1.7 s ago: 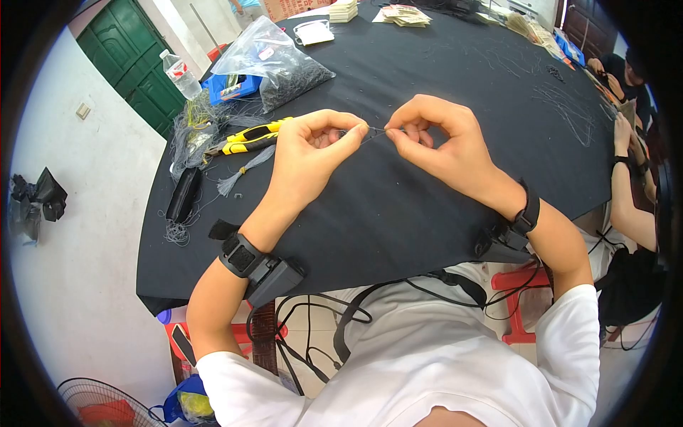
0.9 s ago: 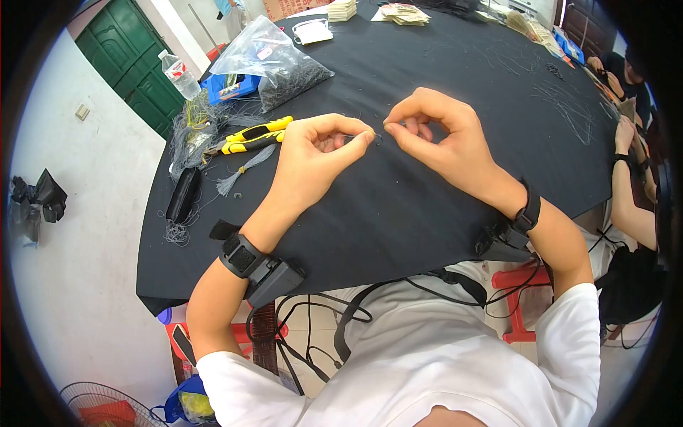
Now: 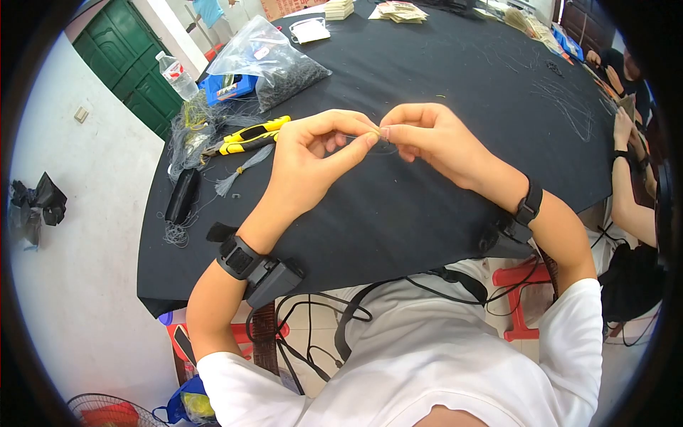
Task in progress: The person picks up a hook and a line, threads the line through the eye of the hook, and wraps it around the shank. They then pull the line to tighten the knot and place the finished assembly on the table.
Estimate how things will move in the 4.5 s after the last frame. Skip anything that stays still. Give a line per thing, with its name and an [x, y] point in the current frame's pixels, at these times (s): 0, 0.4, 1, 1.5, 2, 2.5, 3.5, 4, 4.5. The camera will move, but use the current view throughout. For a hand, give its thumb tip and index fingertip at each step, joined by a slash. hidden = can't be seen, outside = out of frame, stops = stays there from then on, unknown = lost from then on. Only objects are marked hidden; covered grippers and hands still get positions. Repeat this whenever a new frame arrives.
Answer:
thin grey fishing line: [382, 153] [363, 165] [380, 131] [389, 131] [365, 143] [370, 144] [385, 132] [368, 142] [369, 143]
small metal fishing hook: [384, 132] [374, 125] [384, 143] [392, 151] [374, 128] [372, 130] [388, 148] [374, 130] [375, 132]
left hand: [368, 140]/[372, 133] [360, 125]/[363, 117] [371, 142]/[374, 137] [377, 149]/[380, 142] [360, 128]/[363, 122] [358, 128]/[362, 123] [374, 148]/[374, 145] [361, 130]/[364, 125] [361, 132]/[366, 127]
right hand: [386, 129]/[380, 136] [375, 150]/[382, 154] [392, 131]/[392, 122] [396, 121]/[397, 120] [383, 155]/[388, 151] [382, 163]/[388, 157] [395, 124]/[393, 116] [387, 144]/[395, 145] [381, 161]/[385, 156]

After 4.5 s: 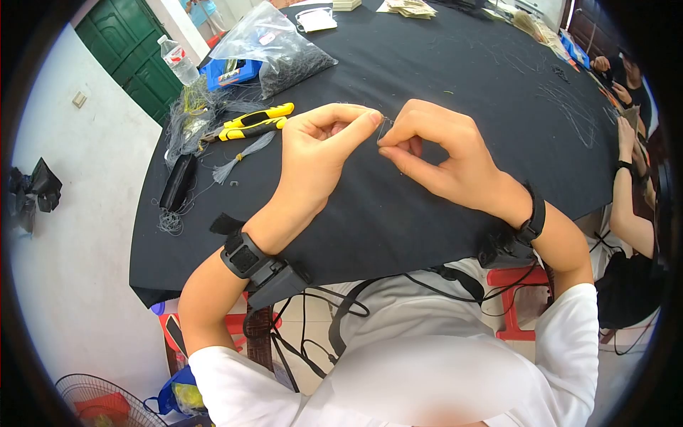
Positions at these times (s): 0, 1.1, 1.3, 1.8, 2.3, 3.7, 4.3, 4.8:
thin grey fishing line: [380, 132] [392, 121] [371, 137] [391, 128] [405, 121] [367, 141] [404, 130] [392, 128]
small metal fishing hook: [386, 122] [395, 126] [391, 124] [401, 135] [411, 147] [380, 118] [410, 154] [397, 134]
left hand: [372, 121]/[377, 117] [380, 125]/[386, 121] [372, 118]/[380, 115] [381, 129]/[386, 125] [396, 142]/[399, 139] [366, 114]/[372, 113] [398, 149]/[400, 145] [383, 129]/[388, 125]
right hand: [391, 152]/[397, 147] [403, 124]/[403, 122] [394, 147]/[401, 143] [405, 138]/[407, 129] [416, 109]/[419, 103] [395, 151]/[401, 146] [411, 118]/[411, 111] [400, 138]/[400, 135]

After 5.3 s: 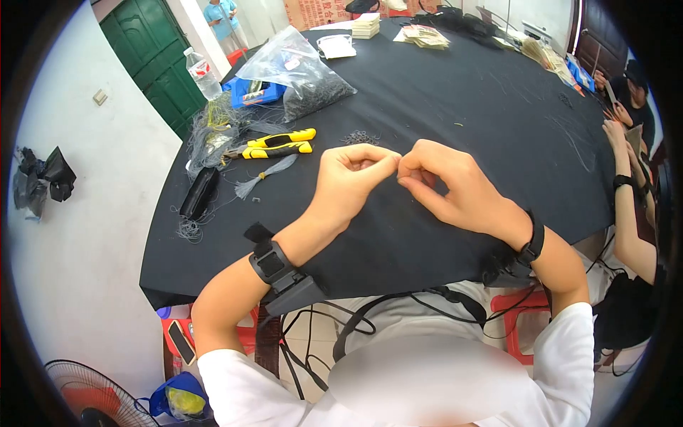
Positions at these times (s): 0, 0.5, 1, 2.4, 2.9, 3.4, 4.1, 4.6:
thin grey fishing line: [410, 158] [413, 156] [411, 154] [384, 177] [398, 164] [415, 151] [395, 176] [390, 179]
small metal fishing hook: [415, 168] [419, 171] [407, 162] [396, 146] [400, 152] [418, 166] [408, 152] [404, 152]
left hand: [392, 161]/[397, 160] [405, 174]/[410, 171] [397, 163]/[400, 160] [388, 143]/[390, 139] [393, 150]/[396, 145] [403, 168]/[406, 162] [395, 147]/[399, 141] [393, 149]/[395, 141]
right hand: [409, 183]/[412, 176] [428, 153]/[430, 145] [427, 155]/[429, 149] [400, 180]/[404, 180] [413, 161]/[415, 155] [424, 144]/[425, 140] [409, 163]/[417, 168] [404, 173]/[410, 177]

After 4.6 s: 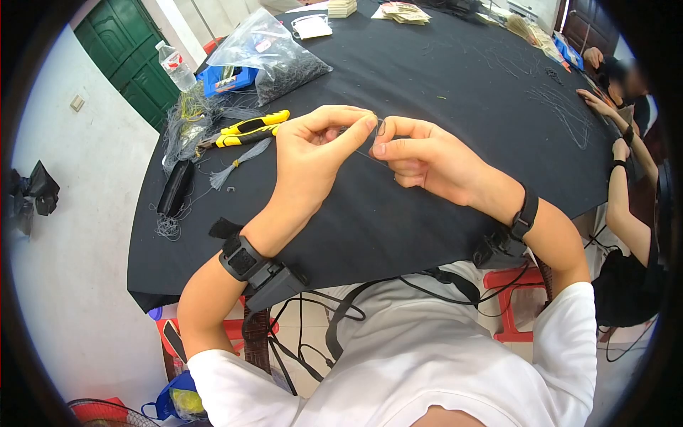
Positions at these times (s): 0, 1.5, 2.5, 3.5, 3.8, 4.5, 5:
thin grey fishing line: [366, 156] [344, 143] [352, 129] [315, 130] [308, 133] [302, 135] [297, 150]
small metal fishing hook: [381, 126] [381, 137] [379, 153] [379, 173] [377, 179] [376, 178] [368, 164]
left hand: [368, 124]/[370, 115] [368, 135]/[366, 124] [323, 108]/[313, 100] [245, 88]/[236, 90] [231, 90]/[222, 93] [224, 95]/[215, 97] [230, 85]/[224, 86]
right hand: [381, 148]/[388, 153] [393, 144]/[399, 142] [388, 160]/[398, 157] [390, 180]/[401, 176] [388, 185]/[399, 180] [387, 186]/[395, 181] [381, 172]/[381, 166]

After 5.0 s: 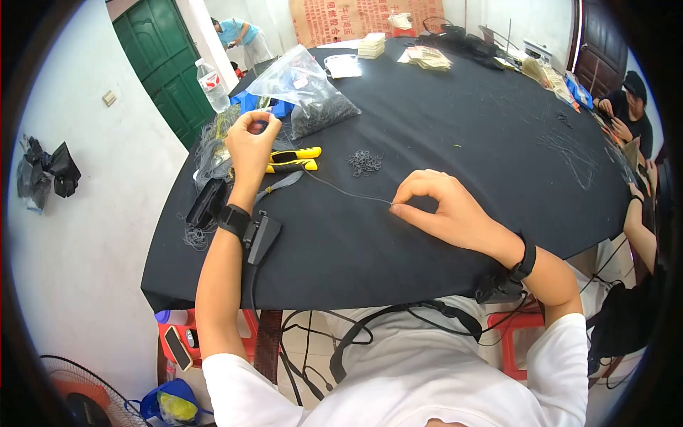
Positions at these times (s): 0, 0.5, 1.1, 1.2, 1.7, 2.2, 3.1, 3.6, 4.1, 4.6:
thin grey fishing line: [331, 186] [355, 197] [369, 202] [372, 202] [387, 205] [413, 127] hidden hidden hidden hidden
left hand: [273, 117]/[267, 117] [372, 144]/[374, 136] [391, 169]/[397, 156] [392, 172]/[398, 158] [400, 180]/[405, 170] [321, 120]/[325, 113] [366, 172]/[372, 170] [367, 176]/[372, 174] [372, 180]/[379, 182] [372, 180]/[380, 180]
right hand: [402, 211]/[402, 206] [406, 210]/[401, 203] [416, 182]/[406, 160] [418, 179]/[406, 163] [420, 177]/[412, 177] [441, 135]/[432, 136] [426, 41]/[429, 45] [439, 59]/[437, 51] [559, 137]/[557, 137] [567, 158]/[568, 155]

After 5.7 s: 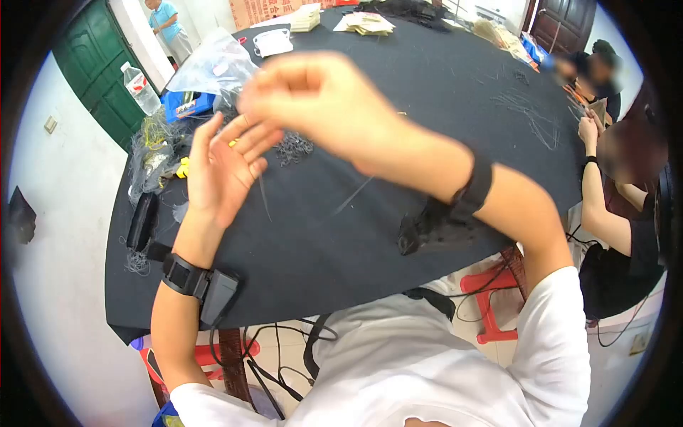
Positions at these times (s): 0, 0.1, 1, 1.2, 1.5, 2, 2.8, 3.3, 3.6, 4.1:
thin grey fishing line: [341, 207] [302, 232] [312, 228] stops
small metal fishing hook: hidden hidden hidden hidden [317, 139] [312, 120] [311, 160] [314, 168] [317, 166] [306, 147]
left hand: [214, 113]/[263, 112] [226, 116]/[273, 125] [275, 143]/[284, 150] [281, 147]/[289, 152] [281, 150]/[291, 156] [285, 151]/[293, 157] [290, 148]/[300, 150] [290, 149]/[300, 151] stops
right hand: [251, 103]/[243, 113] [273, 135]/[273, 135] [326, 138]/[319, 126] [319, 141]/[312, 130] [325, 137]/[324, 133] [320, 118]/[320, 117] [327, 166]/[324, 160] [330, 168]/[326, 166] [331, 165]/[327, 160] [323, 143]/[319, 136]

